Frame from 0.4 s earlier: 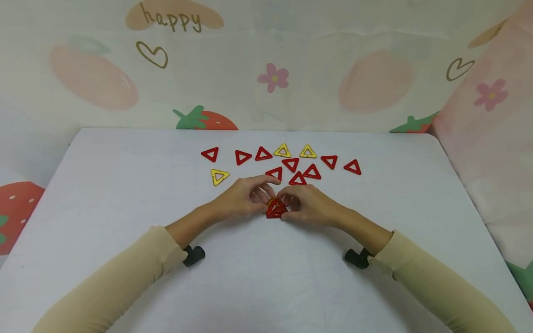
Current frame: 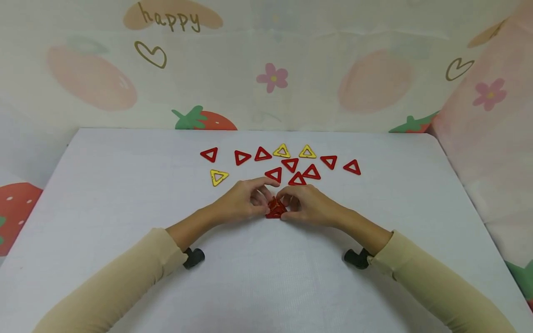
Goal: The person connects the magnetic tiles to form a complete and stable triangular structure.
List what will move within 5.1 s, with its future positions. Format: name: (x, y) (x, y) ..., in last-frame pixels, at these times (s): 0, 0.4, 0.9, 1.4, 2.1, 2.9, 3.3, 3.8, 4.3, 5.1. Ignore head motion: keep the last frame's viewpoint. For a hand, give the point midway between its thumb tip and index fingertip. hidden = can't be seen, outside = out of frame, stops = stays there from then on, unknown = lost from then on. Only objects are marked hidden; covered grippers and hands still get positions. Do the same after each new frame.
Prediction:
red magnetic tile pyramid: (276, 208) (276, 208) (276, 208) (276, 210) (281, 228) (284, 246) (285, 253) stops
left hand: (271, 196) (273, 200) (271, 200) (269, 207) (271, 225) (274, 241) (275, 246) (271, 234) (246, 193) (211, 171)
right hand: (275, 206) (275, 206) (275, 207) (276, 208) (280, 224) (282, 240) (283, 246) (285, 241) (299, 197) (298, 182)

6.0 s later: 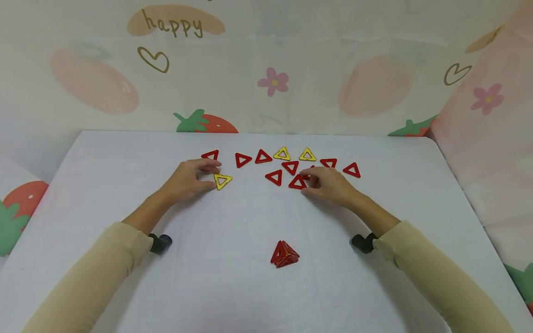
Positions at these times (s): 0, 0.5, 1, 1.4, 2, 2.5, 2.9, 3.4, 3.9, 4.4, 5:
yellow triangular magnetic tile: (222, 181) (227, 182) (238, 188) (247, 192) (257, 196) (265, 198) (270, 199) stops
red triangular magnetic tile: (297, 183) (297, 184) (294, 189) (292, 193) (289, 196) (288, 197) (286, 197) (285, 198) stops
left hand: (219, 175) (226, 177) (237, 183) (246, 186) (256, 189) (263, 191) (267, 191) stops
right hand: (295, 183) (294, 184) (291, 189) (289, 191) (287, 194) (285, 195) (284, 195) (284, 196) (283, 195) (282, 193) (277, 194)

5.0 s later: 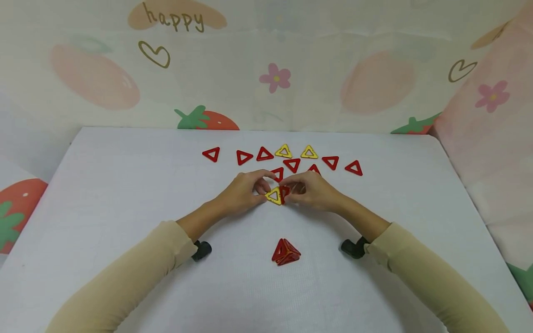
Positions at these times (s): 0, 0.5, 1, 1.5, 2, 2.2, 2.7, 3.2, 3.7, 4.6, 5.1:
red triangular magnetic tile: (277, 174) (277, 174) (277, 174) (277, 174) (277, 174) (277, 174) (277, 175) (275, 177) (273, 178) (272, 185) (271, 185)
left hand: (269, 187) (269, 188) (270, 187) (268, 185) (271, 168) (274, 169) (275, 173) (275, 172) (272, 173) (269, 176) (268, 176)

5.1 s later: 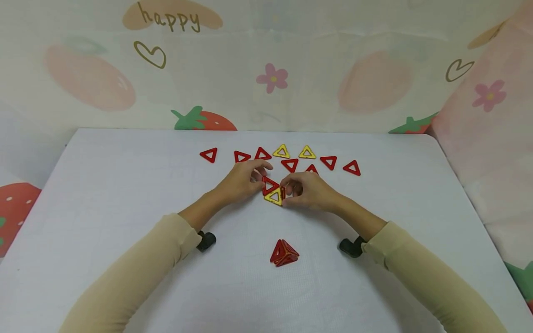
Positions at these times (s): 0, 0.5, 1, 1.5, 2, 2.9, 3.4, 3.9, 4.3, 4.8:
red triangular magnetic tile: (269, 186) (270, 186) (272, 187) (272, 190) (273, 191) (275, 192) (273, 193) stops
left hand: (266, 176) (266, 174) (269, 176) (271, 179) (274, 183) (274, 190) (271, 185) (273, 187) (272, 188) (270, 190)

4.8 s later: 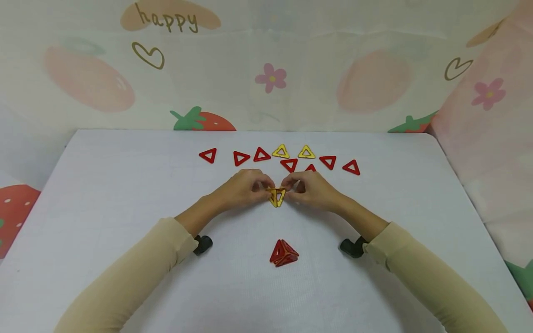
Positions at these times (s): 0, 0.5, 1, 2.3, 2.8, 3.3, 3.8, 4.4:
red triangular magnetic tile: (311, 169) (311, 169) (311, 169) (309, 174) (307, 180) (304, 184) (302, 189) (298, 193)
right hand: (280, 191) (283, 189) (305, 174) (307, 173) (304, 177) (301, 180) (298, 184) (294, 187)

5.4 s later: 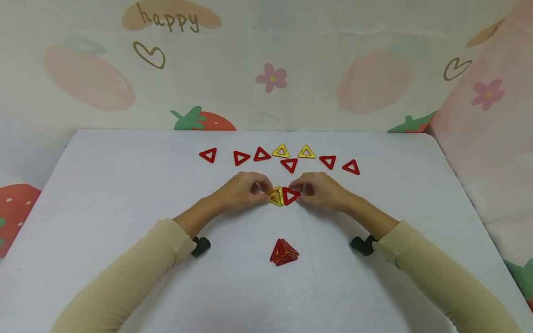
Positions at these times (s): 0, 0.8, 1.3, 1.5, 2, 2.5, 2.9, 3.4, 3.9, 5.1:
yellow triangular magnetic tile: hidden hidden hidden (276, 196) (276, 198) (276, 198) (276, 199) (278, 210) (280, 224) (281, 229)
red triangular magnetic tile: hidden hidden hidden (274, 192) (274, 191) (275, 191) (274, 193) (276, 203) (278, 216) (278, 222)
red triangular magnetic tile: hidden hidden hidden (274, 199) (274, 200) (275, 199) (275, 201) (277, 212) (279, 227) (279, 231)
red triangular magnetic tile: (290, 195) (289, 196) (289, 195) (288, 194) (282, 194) (281, 194) (281, 196) (283, 207) (285, 220) (286, 226)
right hand: (288, 192) (287, 192) (286, 190) (284, 188) (277, 192) (277, 193) (277, 194) (278, 204) (281, 217) (283, 215)

